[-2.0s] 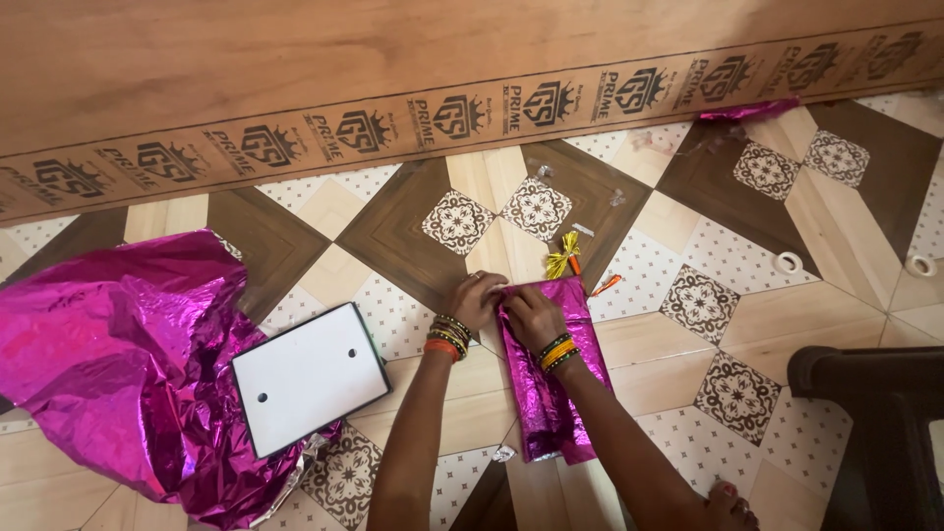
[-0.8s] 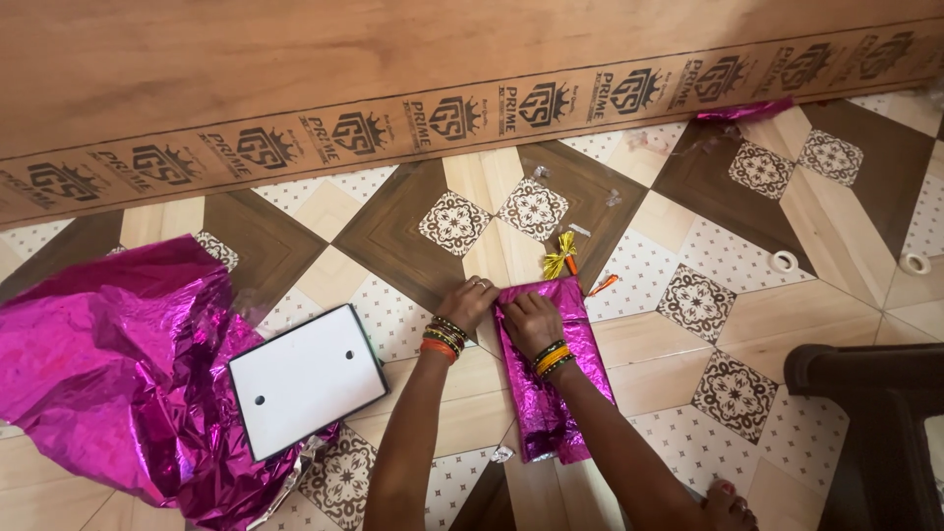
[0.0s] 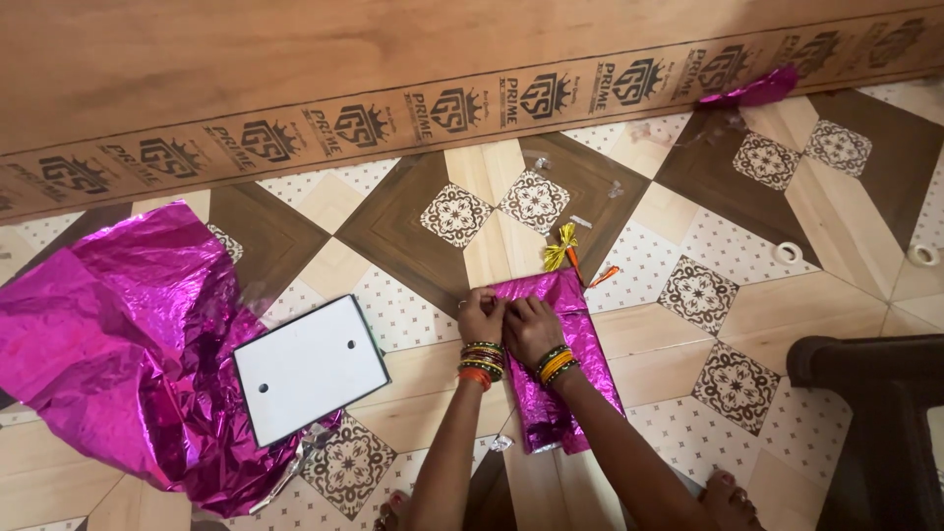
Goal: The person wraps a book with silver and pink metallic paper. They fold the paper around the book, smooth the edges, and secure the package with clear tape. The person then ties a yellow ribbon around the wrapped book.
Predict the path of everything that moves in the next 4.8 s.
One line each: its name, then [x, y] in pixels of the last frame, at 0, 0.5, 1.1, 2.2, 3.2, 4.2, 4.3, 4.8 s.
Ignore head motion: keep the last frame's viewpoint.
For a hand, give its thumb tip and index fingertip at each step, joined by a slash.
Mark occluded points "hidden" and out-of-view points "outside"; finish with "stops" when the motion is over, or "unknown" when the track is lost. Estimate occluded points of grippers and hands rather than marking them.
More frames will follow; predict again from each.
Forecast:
left hand: [503, 299]/[492, 295] [506, 302]/[503, 297] [512, 314]/[524, 310] [544, 335]/[532, 310] [548, 319]/[527, 308] [545, 324]/[526, 310] [546, 322]/[525, 315] [532, 313]/[522, 313]
right hand: [504, 323]/[506, 312] [529, 316]/[527, 309] [563, 306]/[558, 299] [547, 305]/[548, 299] [566, 301]/[570, 299] [553, 302]/[558, 299] [555, 303]/[559, 300] [550, 310]/[556, 303]

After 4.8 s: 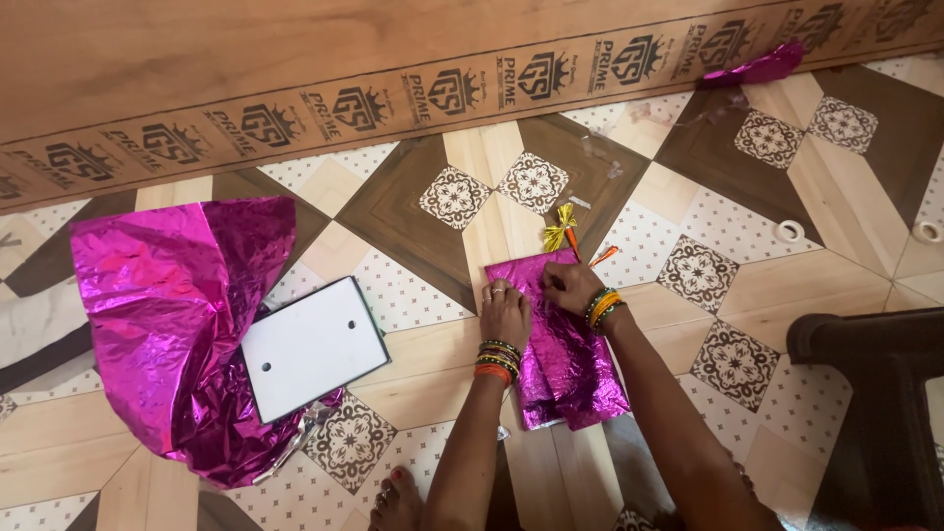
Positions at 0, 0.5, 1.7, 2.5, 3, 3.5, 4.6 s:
left hand: [528, 295]/[518, 296] [540, 310]/[519, 300] [531, 320]/[515, 284] stops
right hand: [547, 292]/[553, 285] [544, 296]/[548, 286] [545, 311]/[540, 288] [603, 155]/[604, 152] [584, 172]/[584, 167] [539, 240]/[530, 234] [488, 170]/[480, 158]

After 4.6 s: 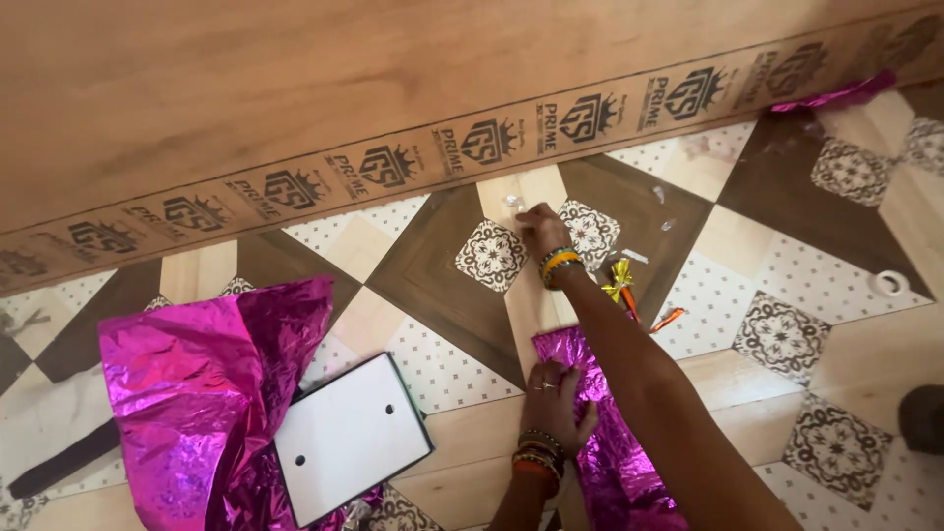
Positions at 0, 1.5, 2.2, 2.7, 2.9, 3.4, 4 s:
book wrapped in pink metallic paper: [608, 425] [626, 429] stops
piece of clear tape: [519, 218] [571, 342] [582, 355] [582, 367] [595, 364] [568, 366] [562, 371]
left hand: [590, 403]/[576, 368] [591, 410]/[572, 371] [594, 406]/[564, 355] [595, 403]/[576, 369] [592, 407]/[578, 370] [554, 376]/[543, 348] [547, 365]/[538, 344]
right hand: [528, 229]/[518, 218] [593, 332]/[572, 329] [589, 367]/[581, 337] [590, 354]/[585, 347] [600, 350]/[597, 345] [577, 356]/[574, 352] [570, 364]/[571, 356]

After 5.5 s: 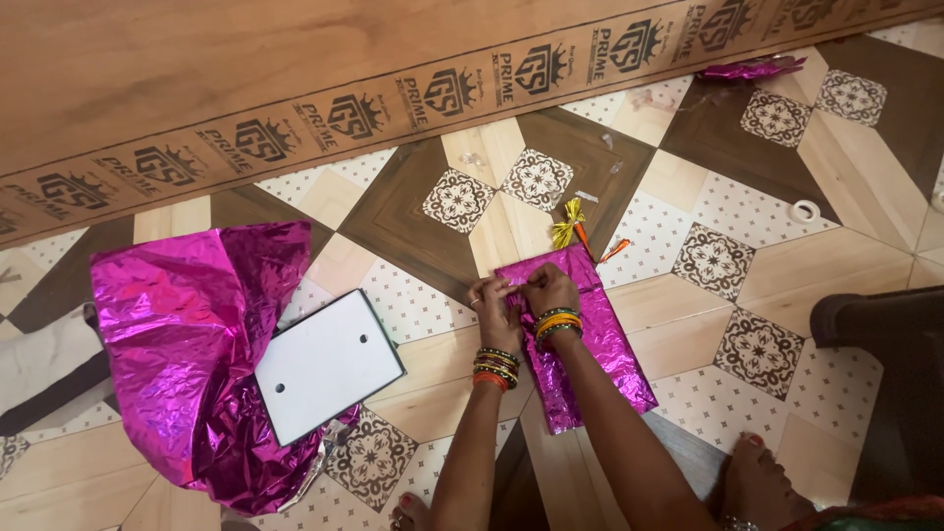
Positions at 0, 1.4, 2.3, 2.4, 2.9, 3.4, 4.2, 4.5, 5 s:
book wrapped in pink metallic paper: [574, 338] [569, 336] [581, 336] [578, 337] [515, 310] [542, 287] [531, 335] stops
left hand: [512, 305]/[503, 280] [523, 339]/[518, 327] [535, 271]/[521, 251] [533, 279]/[518, 262] [468, 309]/[431, 313] [494, 292]/[469, 269] [493, 288]/[463, 284] [494, 279]/[456, 265] [480, 274]/[462, 268]
right hand: [523, 285]/[532, 281] [519, 302]/[514, 276] [606, 340]/[638, 332] [583, 367]/[619, 335] [543, 298]/[572, 241] [601, 289]/[622, 278] [515, 297]/[566, 244] [521, 274]/[564, 243] [531, 259]/[556, 251]

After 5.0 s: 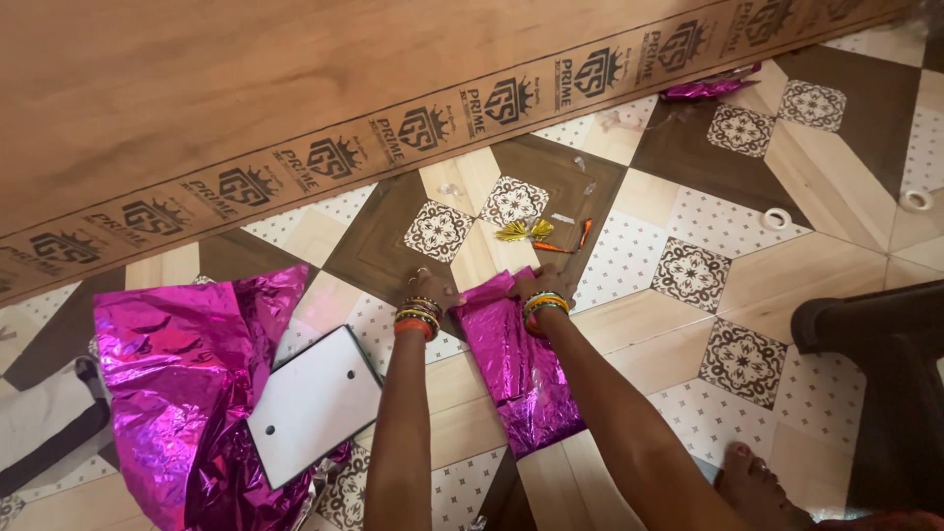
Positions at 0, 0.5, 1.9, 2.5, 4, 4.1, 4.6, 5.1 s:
left hand: [465, 303]/[447, 298] [454, 289]/[444, 280] [513, 314]/[506, 289] [513, 309]/[505, 290] [483, 302]/[483, 288] [482, 302]/[479, 294] [483, 297]/[479, 285] [482, 305]/[475, 297]
right hand: [512, 286]/[536, 276] [508, 291]/[537, 278] [522, 277]/[526, 274] [523, 289]/[518, 267] [518, 300]/[523, 286] [518, 300]/[524, 286] [518, 300]/[521, 284] [520, 301]/[516, 279]

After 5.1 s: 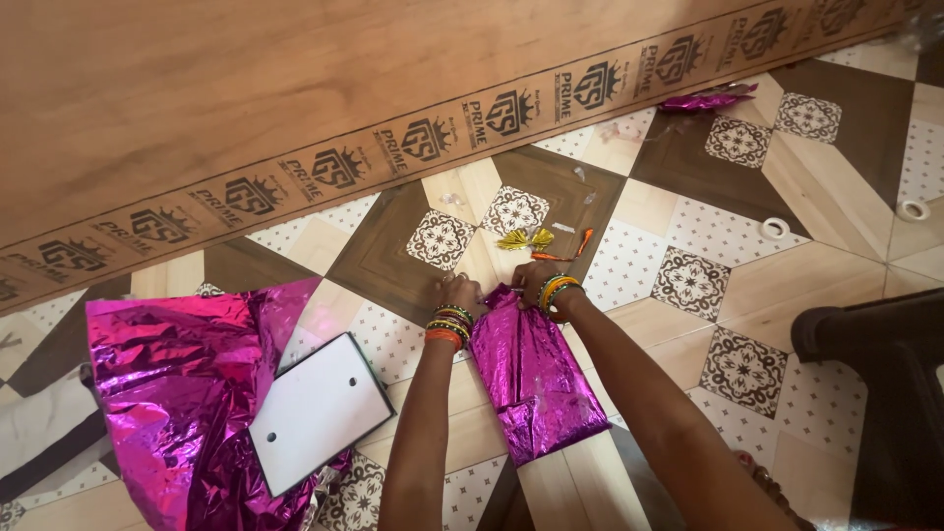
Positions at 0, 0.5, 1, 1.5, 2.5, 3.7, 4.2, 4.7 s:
left hand: [483, 311]/[477, 303] [487, 309]/[480, 298] [482, 303]/[504, 298] [488, 300]/[504, 302] [497, 298]/[503, 280] [495, 304]/[490, 298] stops

